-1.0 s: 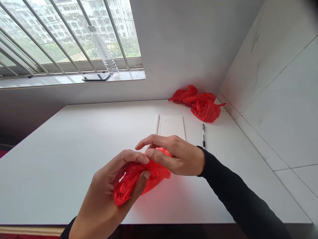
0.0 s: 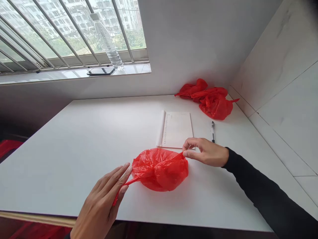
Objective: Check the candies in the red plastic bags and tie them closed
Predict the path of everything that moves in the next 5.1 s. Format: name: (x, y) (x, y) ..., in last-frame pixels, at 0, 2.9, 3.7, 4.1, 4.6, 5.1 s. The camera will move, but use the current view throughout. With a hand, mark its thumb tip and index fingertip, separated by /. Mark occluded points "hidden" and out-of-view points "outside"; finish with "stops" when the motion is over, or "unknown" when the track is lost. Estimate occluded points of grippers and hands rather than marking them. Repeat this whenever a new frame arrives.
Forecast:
red plastic bag of candies: (216, 107) (216, 107) (156, 117) (152, 135) (163, 136) (166, 135)
right hand: (184, 151)/(185, 153) (189, 137)/(188, 140) (165, 128)/(164, 127) (173, 133)/(171, 129) (183, 129)/(182, 131) (203, 123)/(203, 126)

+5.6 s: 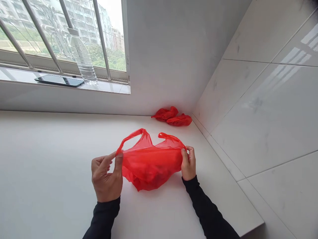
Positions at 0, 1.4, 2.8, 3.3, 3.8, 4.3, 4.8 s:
red plastic bag of candies: (150, 166) (151, 175) (144, 185) (147, 188) (147, 191) (152, 186) (149, 187)
right hand: (184, 149)/(182, 152) (160, 170)/(154, 171) (159, 169)/(152, 162) (158, 178)/(154, 177) (160, 178)/(158, 182) (166, 171)/(160, 173) (166, 181)/(156, 186)

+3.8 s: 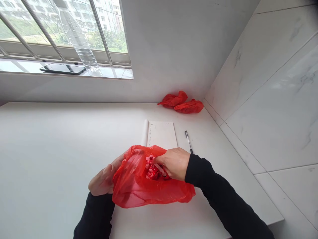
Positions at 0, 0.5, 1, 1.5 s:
right hand: (163, 167)/(162, 170) (170, 159)/(164, 161) (170, 170)/(160, 173) (172, 159)/(165, 159)

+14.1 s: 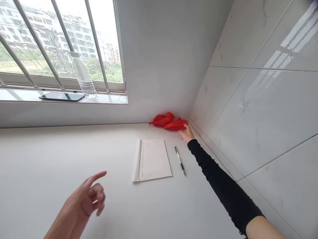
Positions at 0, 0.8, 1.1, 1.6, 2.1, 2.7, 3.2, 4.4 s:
red plastic bag of candies: (176, 125) (157, 148) (143, 172) (135, 173) (137, 175) (131, 181) (126, 191) (144, 183)
left hand: (100, 175)/(110, 167) (129, 163)/(129, 154) (134, 171)/(135, 167) (120, 166)/(120, 158) (110, 165)/(109, 159) (105, 165)/(108, 168) (110, 171)/(106, 167) (133, 190)/(132, 184)
right hand: (179, 130)/(181, 125) (165, 138)/(163, 130) (152, 167)/(150, 163) (155, 168)/(159, 167) (166, 158)/(168, 159) (139, 186)/(131, 171) (136, 188)/(129, 188) (158, 186)/(153, 183)

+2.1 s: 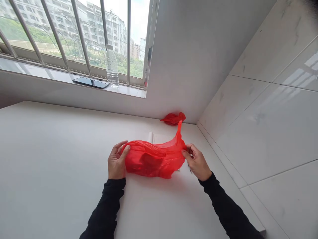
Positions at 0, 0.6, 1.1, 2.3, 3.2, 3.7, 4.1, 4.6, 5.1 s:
red plastic bag of candies: (153, 159) (149, 163) (144, 170) (160, 167) (166, 179) (158, 184) (164, 179) (162, 191) (162, 192)
left hand: (131, 146)/(128, 142) (128, 145)/(128, 150) (134, 151)/(129, 147) (155, 168)/(154, 164) (153, 166)/(153, 165) (140, 171)/(142, 169) (144, 180)/(130, 157) (154, 187)/(135, 162) (153, 184)/(129, 159)
right hand: (181, 149)/(181, 152) (157, 168)/(151, 154) (152, 170)/(146, 169) (170, 172)/(165, 169) unknown

